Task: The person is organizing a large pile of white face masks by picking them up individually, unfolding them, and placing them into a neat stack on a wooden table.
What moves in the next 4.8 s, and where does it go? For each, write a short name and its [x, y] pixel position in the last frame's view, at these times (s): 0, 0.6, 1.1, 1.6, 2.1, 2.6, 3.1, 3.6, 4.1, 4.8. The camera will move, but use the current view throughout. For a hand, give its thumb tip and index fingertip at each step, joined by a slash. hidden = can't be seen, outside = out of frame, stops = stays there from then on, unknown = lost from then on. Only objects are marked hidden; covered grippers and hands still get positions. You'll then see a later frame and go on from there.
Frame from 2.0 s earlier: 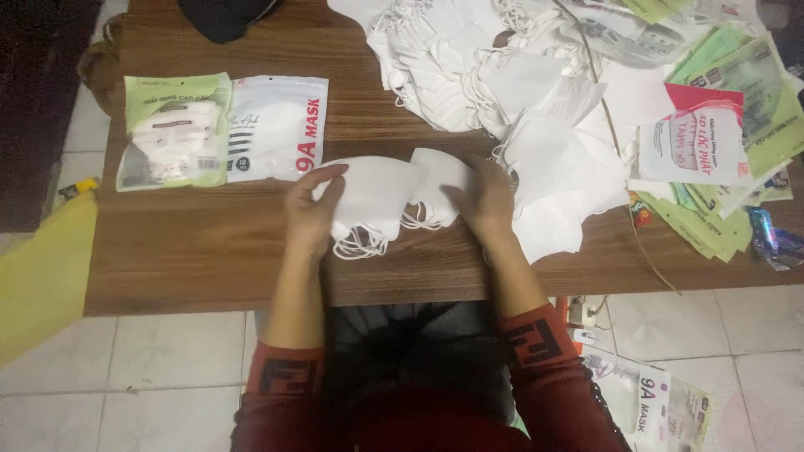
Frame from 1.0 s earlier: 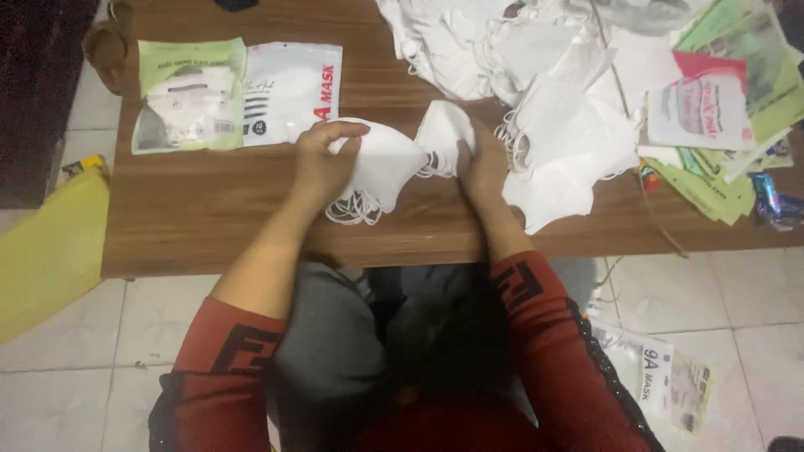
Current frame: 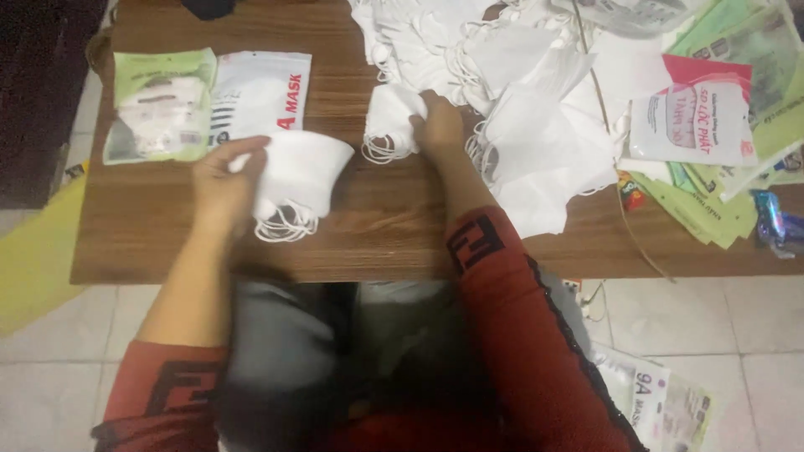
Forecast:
stack of white face masks: [299, 176] [316, 174] [327, 182] [309, 188] [335, 194] [334, 190] [335, 187] [336, 190] [334, 188] [332, 202]
small bunch of white face masks: [392, 119] [362, 140] [291, 92] stops
white face mask: hidden hidden [412, 127] [373, 185] hidden hidden hidden hidden hidden hidden
white face mask: hidden hidden hidden hidden [380, 134] [389, 140] [399, 130] [348, 177] [341, 183] hidden
left hand: [259, 156]/[262, 140] [289, 151]/[292, 137] [302, 158]/[309, 145] [274, 127]/[317, 152] [317, 161]/[320, 167] [316, 160]/[320, 166] [305, 158]/[314, 159] [298, 152]/[317, 165] [297, 145]/[320, 162] [323, 185]/[330, 178]
right hand: [412, 115]/[419, 96] [406, 141]/[401, 120] [441, 117]/[434, 111] [381, 156]/[378, 158] [385, 139]/[384, 124] [406, 134]/[405, 109] [422, 115]/[426, 107] [379, 147]/[384, 142] [336, 160]/[356, 123] [343, 182]/[338, 172]

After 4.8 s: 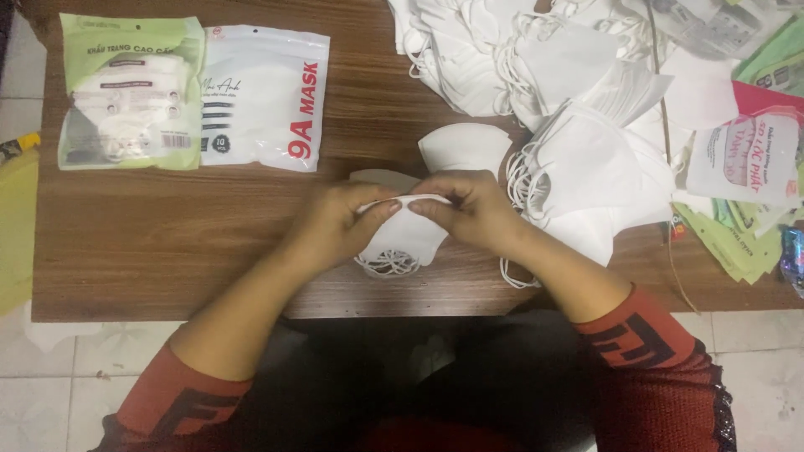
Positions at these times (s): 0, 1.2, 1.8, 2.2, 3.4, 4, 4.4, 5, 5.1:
stack of white face masks: [400, 231] [394, 207] [401, 216] [398, 216] [402, 215] [369, 157] [375, 180] [378, 191] [378, 191]
small bunch of white face masks: [465, 151] [483, 131] [408, 212] [404, 211] [406, 210] hidden hidden hidden hidden
small stack of folded white masks: hidden hidden hidden hidden hidden [403, 239] [452, 156] [438, 155] [438, 155]
left hand: [393, 211]/[400, 202] [355, 170]/[363, 157] [376, 175]/[383, 174] [380, 178]/[387, 184] [385, 177]/[389, 179] [331, 136]/[333, 123] [359, 157]/[358, 147] [368, 169]/[367, 158] [367, 168]/[367, 157]
right hand: [413, 209]/[409, 197] [509, 126]/[526, 96] [436, 177]/[442, 148] [412, 197]/[422, 167] [441, 171]/[438, 165] [410, 212]/[430, 162] [475, 157]/[483, 125] [503, 126]/[502, 119] [509, 119]/[510, 110]

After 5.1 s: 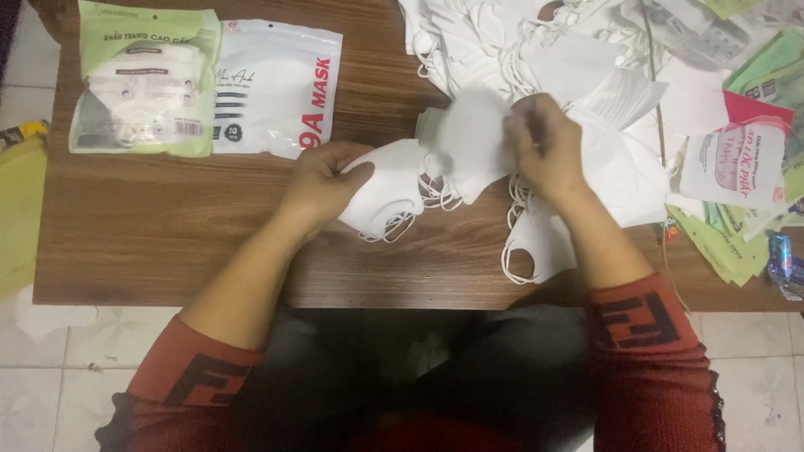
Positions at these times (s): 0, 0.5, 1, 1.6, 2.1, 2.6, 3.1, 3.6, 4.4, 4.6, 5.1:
stack of white face masks: [382, 188] [397, 220] [400, 231] [399, 212] [388, 196] [399, 216] [406, 226] [395, 196] stops
white face mask: [477, 136] [404, 229] [401, 236] hidden hidden hidden hidden hidden hidden hidden hidden
white face mask: hidden hidden hidden [455, 149] [479, 156] [415, 235] [408, 232] hidden hidden hidden hidden
white face mask: hidden hidden hidden hidden hidden hidden hidden hidden hidden [454, 144] [485, 144]
left hand: [373, 165]/[372, 155] [388, 186]/[396, 176] [406, 207]/[411, 188] [385, 192]/[389, 174] [374, 174]/[374, 161] [388, 187]/[391, 173] [402, 204]/[406, 180] [384, 179]/[381, 158] [380, 181]/[381, 162] [380, 181]/[381, 161] [369, 182]/[380, 159]
right hand: [512, 120]/[513, 111] [422, 215]/[420, 210] [413, 206]/[414, 198] [472, 169]/[486, 126] [506, 142]/[509, 128] [430, 216]/[429, 202] [417, 203]/[424, 191] [467, 163]/[477, 118] [465, 163]/[478, 120] [466, 163]/[481, 123] [529, 113]/[532, 104]

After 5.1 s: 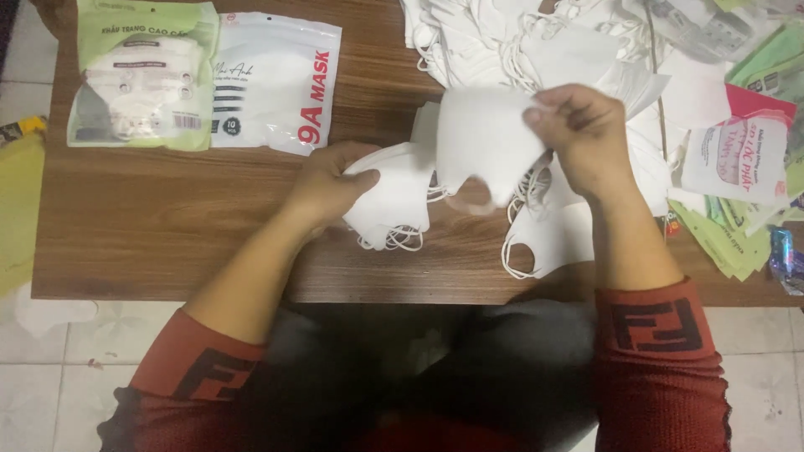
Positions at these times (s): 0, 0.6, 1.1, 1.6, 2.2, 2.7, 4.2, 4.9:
stack of white face masks: [391, 193] [404, 215] [403, 219] [398, 207] [393, 206] [383, 200] [395, 204] [388, 199]
white face mask: [485, 143] [410, 217] [406, 223] hidden hidden hidden hidden hidden
white face mask: hidden hidden hidden hidden [452, 144] [462, 224] hidden hidden
white face mask: hidden hidden hidden hidden hidden hidden [447, 139] [476, 139]
left hand: [369, 180]/[380, 157] [393, 164]/[402, 164] [406, 195]/[412, 158] [387, 180]/[388, 158] [382, 181]/[384, 163] [376, 172]/[376, 160] [384, 182]/[383, 160] [369, 180]/[378, 157]
right hand: [530, 111]/[533, 103] [429, 183]/[432, 176] [417, 198]/[417, 174] [456, 159]/[477, 128] [481, 141]/[488, 135] [480, 175]/[481, 159] [460, 161]/[475, 119] [518, 121]/[519, 109]

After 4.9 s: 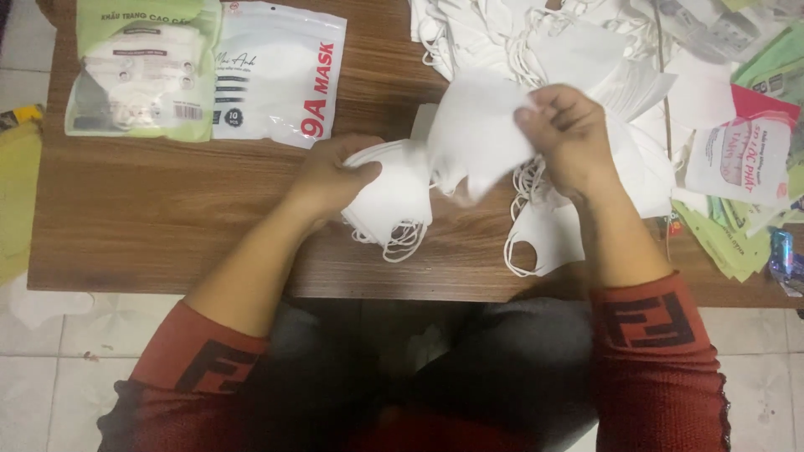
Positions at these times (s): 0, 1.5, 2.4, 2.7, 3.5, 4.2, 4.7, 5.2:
stack of white face masks: [389, 192] [400, 199] [396, 195] [394, 195] [405, 215] [402, 204] [387, 198] [407, 208]
small stack of folded white masks: [426, 128] [426, 128] [426, 128] [426, 128] [426, 128] [466, 159] [460, 204] [420, 207]
white face mask: hidden [447, 134] [459, 160] [477, 129] [415, 214] hidden hidden hidden
left hand: [371, 173]/[380, 150] [384, 182]/[397, 168] [378, 178]/[391, 165] [377, 172]/[388, 161] [403, 175]/[400, 179] [391, 167]/[387, 173] [390, 161]/[384, 166] [401, 167]/[399, 176]
right hand: [523, 115]/[524, 103] [464, 150]/[480, 121] [481, 148]/[484, 141] [519, 109]/[521, 107] [433, 173]/[436, 171] [477, 155]/[486, 138] [470, 173]/[477, 154] [425, 179]/[433, 171]

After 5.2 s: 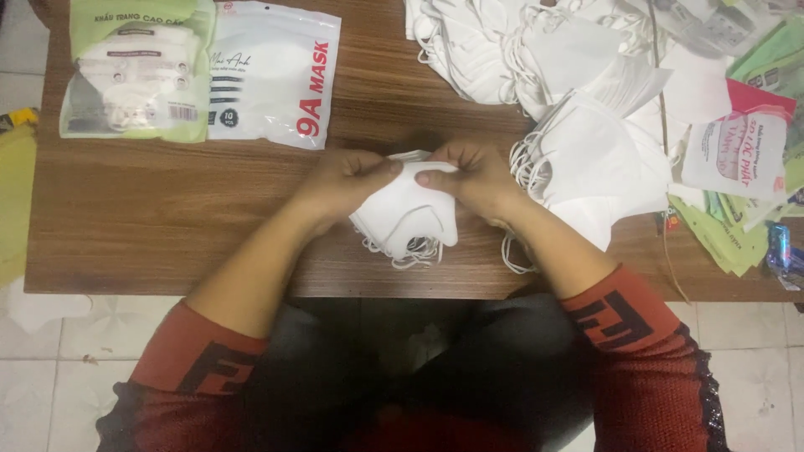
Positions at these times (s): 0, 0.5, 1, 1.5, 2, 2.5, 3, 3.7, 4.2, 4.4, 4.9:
stack of white face masks: [402, 207] [408, 201] [409, 201] [407, 201] [396, 205] [404, 228] [388, 219] [385, 220] [402, 226] [404, 229] [412, 220]
white face mask: hidden [579, 155] [578, 152] [573, 150] [471, 225] [419, 228] [453, 217] [445, 240] [419, 221] [417, 224] [419, 215]
left hand: [396, 166]/[395, 176] [390, 173]/[391, 170] [391, 176]/[393, 171] [389, 175]/[391, 172] [397, 172]/[392, 177] [409, 185]/[408, 188] [401, 178]/[398, 182] [401, 178]/[399, 186] [403, 176]/[402, 184] [409, 172]/[405, 185] [409, 187]/[406, 188]
right hand: [420, 179]/[428, 170] [592, 115]/[603, 97] [589, 147]/[617, 124] [608, 116]/[607, 116] [474, 193]/[483, 183] [419, 196]/[419, 185] [468, 167]/[471, 156] [461, 188]/[465, 171] [425, 182]/[427, 174] [425, 182]/[428, 182] [431, 171]/[433, 164]

